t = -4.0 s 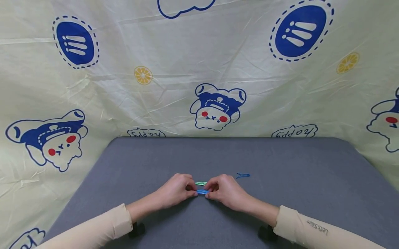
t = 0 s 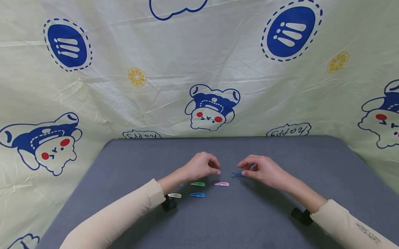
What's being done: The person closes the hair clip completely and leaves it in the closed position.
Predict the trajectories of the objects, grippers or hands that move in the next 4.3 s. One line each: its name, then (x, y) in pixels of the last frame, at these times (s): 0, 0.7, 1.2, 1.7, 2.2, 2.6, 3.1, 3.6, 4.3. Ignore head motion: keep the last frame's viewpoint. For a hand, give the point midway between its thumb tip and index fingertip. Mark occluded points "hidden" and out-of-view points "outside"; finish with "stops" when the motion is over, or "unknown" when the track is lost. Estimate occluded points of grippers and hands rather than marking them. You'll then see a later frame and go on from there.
blue snap hair clip: (238, 175) (238, 175) (238, 175) (237, 172) (233, 170) (231, 169) (229, 168) (226, 169) (226, 178)
left hand: (227, 170) (231, 173) (231, 173) (228, 171) (225, 169) (221, 169) (218, 168) (217, 169) (217, 179)
right hand: (246, 169) (247, 173) (247, 173) (247, 171) (243, 170) (240, 169) (238, 168) (236, 169) (236, 179)

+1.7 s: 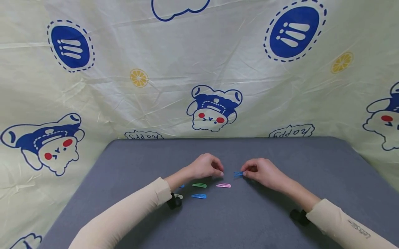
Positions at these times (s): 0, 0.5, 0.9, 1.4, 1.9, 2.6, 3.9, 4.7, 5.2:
blue snap hair clip: (239, 174) (235, 171) (233, 170) (231, 169) (228, 170) (228, 180) (225, 198) (220, 201) (219, 202)
left hand: (230, 172) (227, 170) (223, 170) (220, 169) (219, 171) (219, 180) (220, 197) (224, 200) (221, 203)
right hand: (249, 172) (245, 171) (242, 171) (240, 169) (238, 171) (237, 180) (236, 197) (231, 201) (231, 203)

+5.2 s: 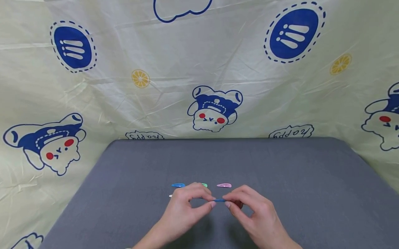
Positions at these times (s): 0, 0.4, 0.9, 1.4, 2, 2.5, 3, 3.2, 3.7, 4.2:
blue snap hair clip: (220, 201) (220, 200) (220, 200) (220, 203) (219, 207) (219, 205) (218, 203) (220, 202) (222, 195) (224, 193)
left hand: (222, 202) (222, 202) (223, 200) (222, 204) (221, 205) (221, 201) (220, 200) (222, 199) (225, 194) (227, 192)
right hand: (232, 202) (232, 200) (231, 201) (231, 203) (229, 207) (229, 207) (228, 205) (229, 203) (233, 194) (235, 191)

